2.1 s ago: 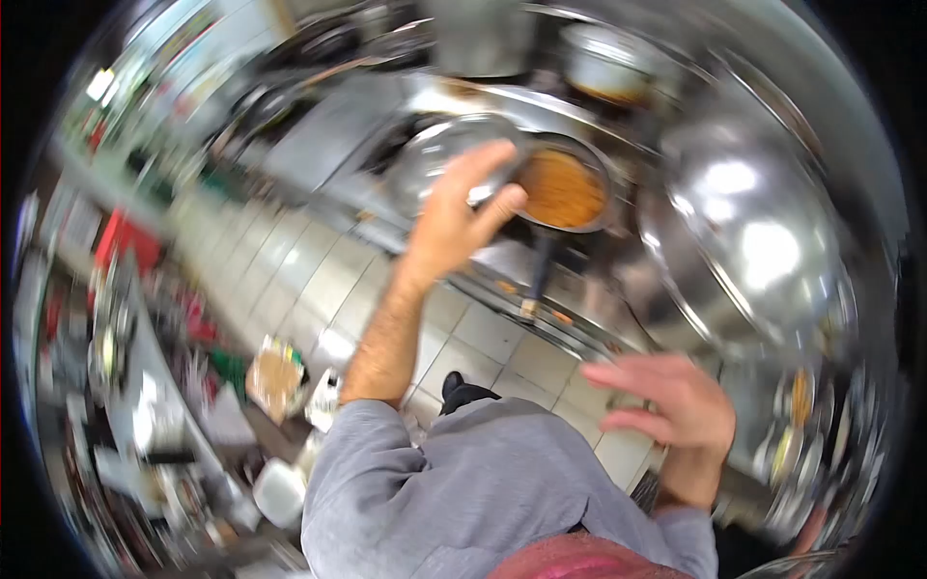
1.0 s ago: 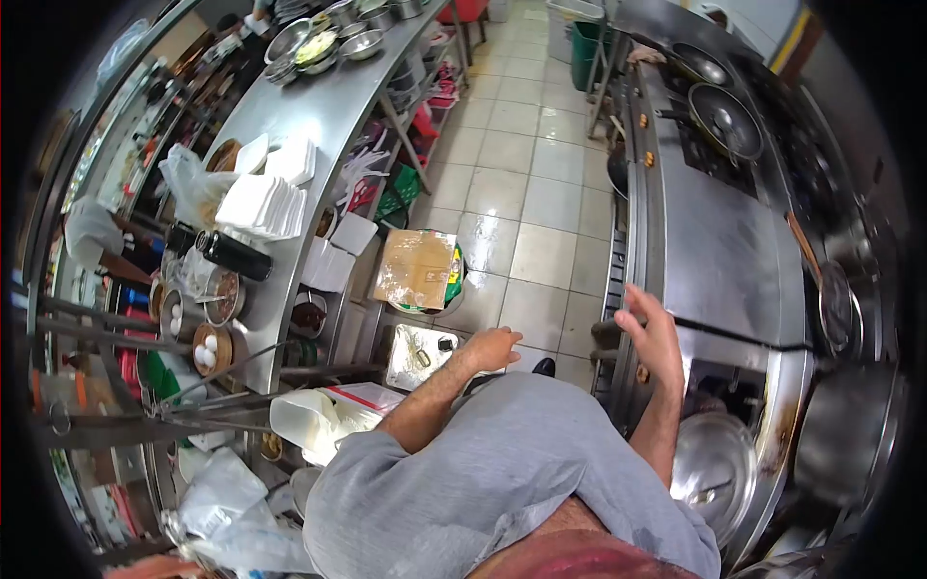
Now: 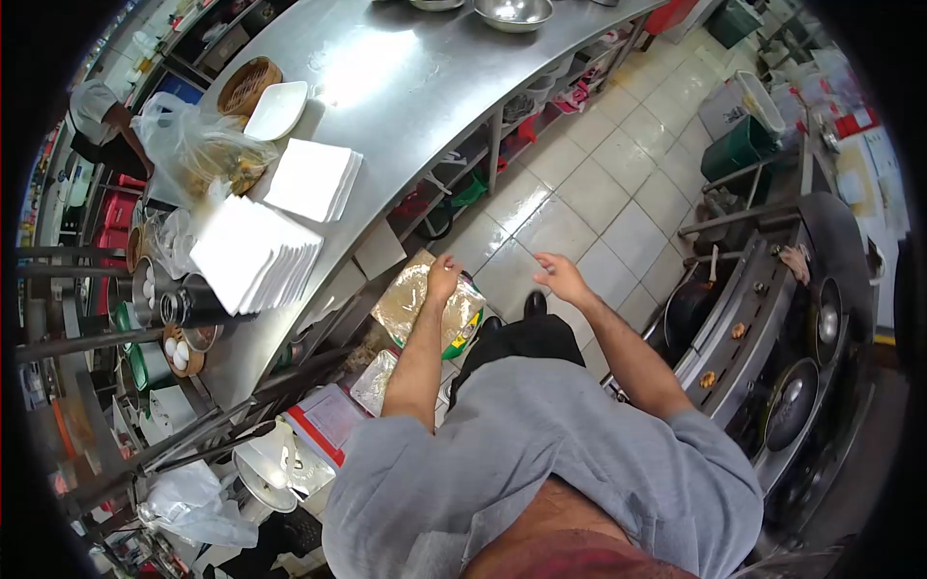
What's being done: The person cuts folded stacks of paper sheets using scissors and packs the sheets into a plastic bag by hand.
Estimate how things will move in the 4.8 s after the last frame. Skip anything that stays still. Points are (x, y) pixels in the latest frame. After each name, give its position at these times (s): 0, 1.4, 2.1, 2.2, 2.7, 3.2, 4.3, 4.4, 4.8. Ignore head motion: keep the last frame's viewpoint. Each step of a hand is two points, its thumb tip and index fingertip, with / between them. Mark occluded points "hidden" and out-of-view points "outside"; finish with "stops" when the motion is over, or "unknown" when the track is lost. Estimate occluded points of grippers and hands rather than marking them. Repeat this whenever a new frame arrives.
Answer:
large bunch of white paper strips: (446, 165) hidden hidden hidden (447, 235) hidden (457, 168) (459, 166) (458, 160)
left hand: (462, 263)/(453, 254) (435, 221)/(430, 221) (435, 230)/(428, 229) (437, 236)/(428, 236) (447, 231)/(438, 229) (419, 163)/(411, 164) (444, 188)/(421, 156) (444, 183)/(423, 151) (437, 174)/(424, 160)
right hand: (534, 277)/(534, 253) (487, 87)/(487, 77) (495, 83)/(489, 77) (491, 83)/(485, 78) (481, 160)/(475, 145) (437, 190)/(426, 161) (421, 182)/(413, 172) (422, 172)/(414, 161) (440, 166)/(435, 154)

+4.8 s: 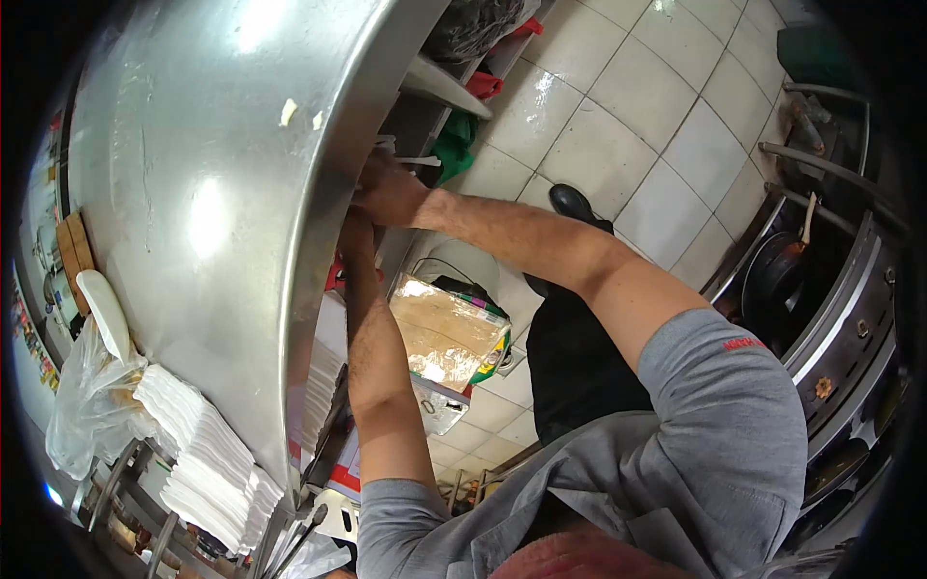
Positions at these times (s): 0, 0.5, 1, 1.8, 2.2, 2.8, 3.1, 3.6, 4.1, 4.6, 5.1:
large bunch of white paper strips: (395, 156) (356, 205) hidden hidden (334, 333) (345, 337) (344, 353) (348, 362) (348, 361) (350, 349) (347, 364)
left hand: (371, 190)/(337, 177) (376, 197)/(348, 181) (307, 216)/(294, 210) (255, 273)/(245, 263) (260, 311)/(249, 297) (273, 333)/(259, 317) (273, 350)/(259, 332) (285, 359)/(270, 344) (300, 360)/(285, 339) (307, 359)/(292, 334) (305, 375)/(292, 351)
right hand: (358, 204)/(339, 188) (371, 211)/(355, 200) (395, 132)/(374, 111) (343, 212)/(329, 201) (364, 178)/(350, 164) (338, 226)/(323, 219) (332, 210)/(310, 194) (320, 264)/(299, 253) (317, 266)/(300, 252) (357, 199)/(347, 187) (370, 188)/(362, 171)

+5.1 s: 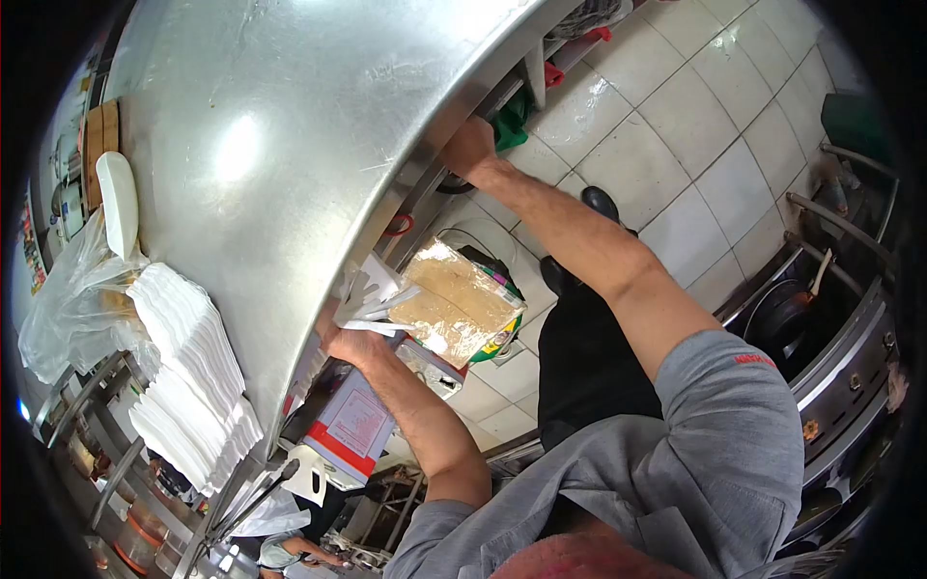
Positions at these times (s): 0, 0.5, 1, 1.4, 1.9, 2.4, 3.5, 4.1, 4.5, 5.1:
large bunch of white paper strips: (368, 304) (431, 276) hidden hidden hidden hidden hidden hidden hidden hidden
left hand: (321, 306)/(312, 280) (422, 291)/(419, 266) unknown
right hand: (431, 135)/(427, 118) (608, 183)/(602, 185) unknown

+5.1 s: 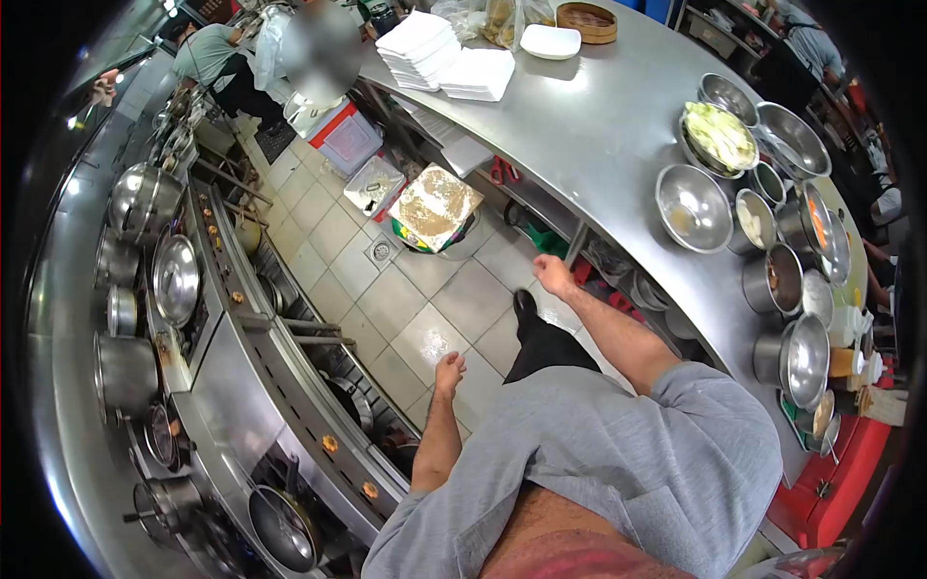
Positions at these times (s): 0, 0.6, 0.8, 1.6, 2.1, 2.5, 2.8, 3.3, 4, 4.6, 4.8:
red-handled scissors: (503, 169) hidden hidden hidden (508, 130) (606, 124) (613, 135) stops
thin bundle of white paper sheets: (465, 155) hidden hidden (417, 159) (383, 23) (410, 29) stops
left hand: (463, 357)/(458, 354) (447, 183)/(442, 188) (450, 170)/(443, 175) (412, 166)/(412, 164) (370, 27)/(371, 28) (404, 28)/(398, 30) (379, 34)/(370, 42) (379, 30)/(383, 33) (388, 112)/(392, 115) (470, 211)/(471, 212) (462, 248)/(461, 248)
right hand: (532, 271)/(534, 262) (498, 178)/(511, 174) (500, 182)/(512, 178) (503, 186)/(514, 178) (507, 129)/(511, 115) (589, 117)/(604, 108) (460, 41)/(471, 44) (420, 12)/(425, 17) (498, 48)/(505, 49) (618, 238)/(620, 237) (566, 335)/(563, 337)

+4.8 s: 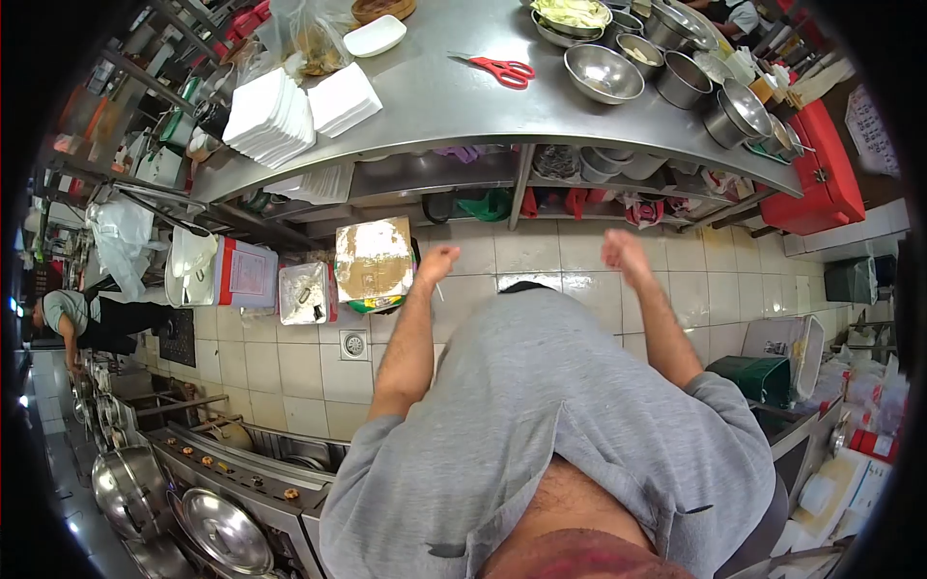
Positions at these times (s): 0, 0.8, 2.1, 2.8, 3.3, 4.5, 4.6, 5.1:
red-handled scissors: (495, 68) (495, 68) (495, 68) (495, 68) (495, 68) (534, 110) (534, 110) (519, 107)
short stack of white paper sheets: (343, 100) (345, 95) (367, 86) (370, 94) stops
folded white paper sheets: hidden hidden hidden (381, 64) (455, 70) stops
left hand: (460, 249)/(456, 253) (354, 104)/(349, 97) (390, 83)/(377, 79) (383, 72)/(380, 71) (475, 97)/(468, 61) (484, 92)/(494, 67) (485, 89)/(493, 65) (487, 83)/(493, 62)
right hand: (609, 232)/(605, 237) (500, 128)/(496, 124) (434, 71)/(431, 72) (390, 66)/(390, 80) (475, 74)/(471, 74) (527, 102)/(529, 106) (526, 90)/(529, 113) (508, 77)/(509, 107)

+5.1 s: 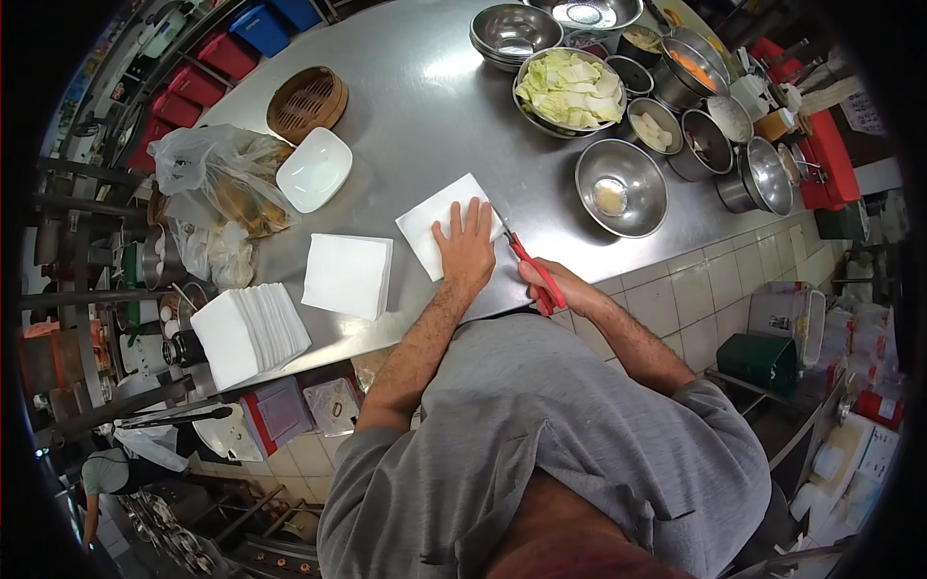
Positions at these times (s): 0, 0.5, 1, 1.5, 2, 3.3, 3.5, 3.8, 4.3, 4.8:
red-handled scissors: (529, 262) (525, 266) (523, 262) (523, 257) (523, 257) (525, 253) (525, 257) (525, 251) (522, 237) (530, 200)
folded white paper sheets: (449, 226) (448, 225) (451, 224) (454, 227) (460, 229) (477, 261) (478, 263) (481, 263) (477, 270) (459, 263)
left hand: (485, 238)/(485, 205) (482, 241)/(487, 212) (483, 239)/(491, 211) (487, 243)/(493, 215) (495, 247)/(493, 219) (479, 223)/(470, 192) (479, 226)/(469, 192) (488, 226)/(475, 194) (484, 231)/(483, 226) (429, 239)/(425, 238)
right hand: (521, 263)/(520, 275) (512, 274)/(522, 282) (510, 266)/(521, 275) (509, 261)/(522, 273) (508, 262)/(524, 269) (514, 277)/(528, 251) (514, 281)/(526, 260) (514, 272)/(521, 257) (512, 263)/(518, 255) (513, 189)/(479, 194)

